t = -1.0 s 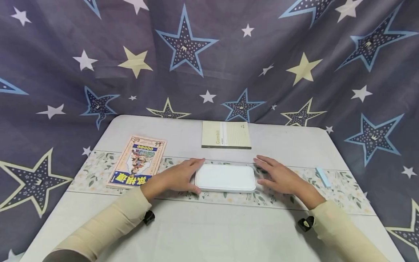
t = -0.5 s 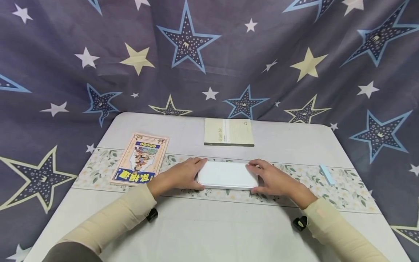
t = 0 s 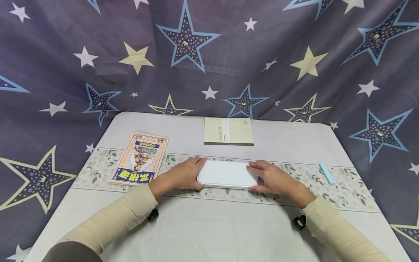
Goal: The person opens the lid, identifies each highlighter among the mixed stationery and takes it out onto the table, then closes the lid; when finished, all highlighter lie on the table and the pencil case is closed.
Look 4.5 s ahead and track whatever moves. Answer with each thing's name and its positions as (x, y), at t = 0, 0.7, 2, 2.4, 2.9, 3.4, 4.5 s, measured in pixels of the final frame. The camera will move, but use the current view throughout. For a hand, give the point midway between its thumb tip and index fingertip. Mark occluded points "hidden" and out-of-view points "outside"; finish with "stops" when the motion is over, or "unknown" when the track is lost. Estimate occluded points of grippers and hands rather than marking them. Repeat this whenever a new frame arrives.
white hinged pencil case: (227, 174) (228, 173) (227, 167) stops
right hand: (244, 177) (244, 174) (250, 145) (249, 141) (249, 141) (243, 149) (230, 166)

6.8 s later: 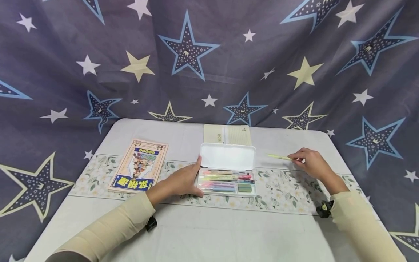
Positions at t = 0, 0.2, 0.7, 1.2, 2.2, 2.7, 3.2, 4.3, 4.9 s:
yellow highlighter: (282, 157) (282, 162) stops
yellow highlighter: (220, 177) (220, 177) (220, 177) (220, 177) (220, 177) (220, 177) (220, 177) (223, 175) (238, 167)
right hand: (286, 159) (287, 163) (287, 167) (288, 164) (254, 164) (236, 172) (230, 176) (233, 174) (246, 170)

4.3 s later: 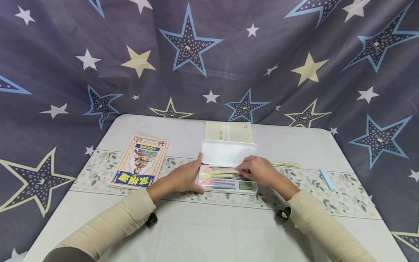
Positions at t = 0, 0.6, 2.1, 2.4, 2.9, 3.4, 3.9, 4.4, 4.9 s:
yellow highlighter: (224, 172) (239, 165) (285, 166) stops
right hand: (234, 171) (247, 167) (293, 166) (293, 168) (293, 170) (293, 168) (289, 164) (274, 163) (257, 162)

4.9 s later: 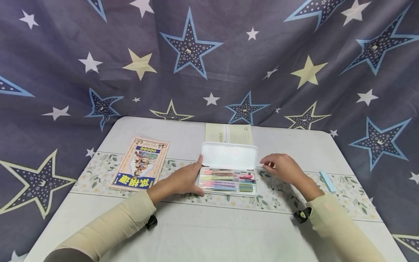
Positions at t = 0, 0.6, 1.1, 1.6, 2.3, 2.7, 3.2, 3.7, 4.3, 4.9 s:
orange highlighter: (220, 172) (220, 172) (220, 172) (220, 173) (220, 172) (223, 171) (235, 168) (252, 165) (274, 166) (286, 171)
right hand: (257, 165) (236, 167) (226, 170) (224, 172) (224, 173) (229, 170) (241, 168) (259, 166) (282, 167) (292, 172)

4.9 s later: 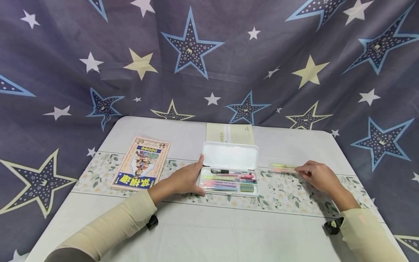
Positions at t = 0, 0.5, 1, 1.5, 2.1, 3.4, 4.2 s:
right hand: (293, 172) (294, 172) (295, 174) (285, 170) (261, 169) (223, 179) (228, 175)

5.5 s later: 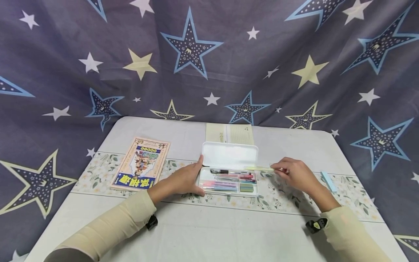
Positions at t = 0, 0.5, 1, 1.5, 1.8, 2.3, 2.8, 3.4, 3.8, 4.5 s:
yellow highlighter: (261, 169) (276, 170) (287, 175) stops
right hand: (268, 169) (283, 172) (292, 176) (294, 177) (295, 177) (292, 174) (282, 172) (264, 173) (250, 175) (228, 187)

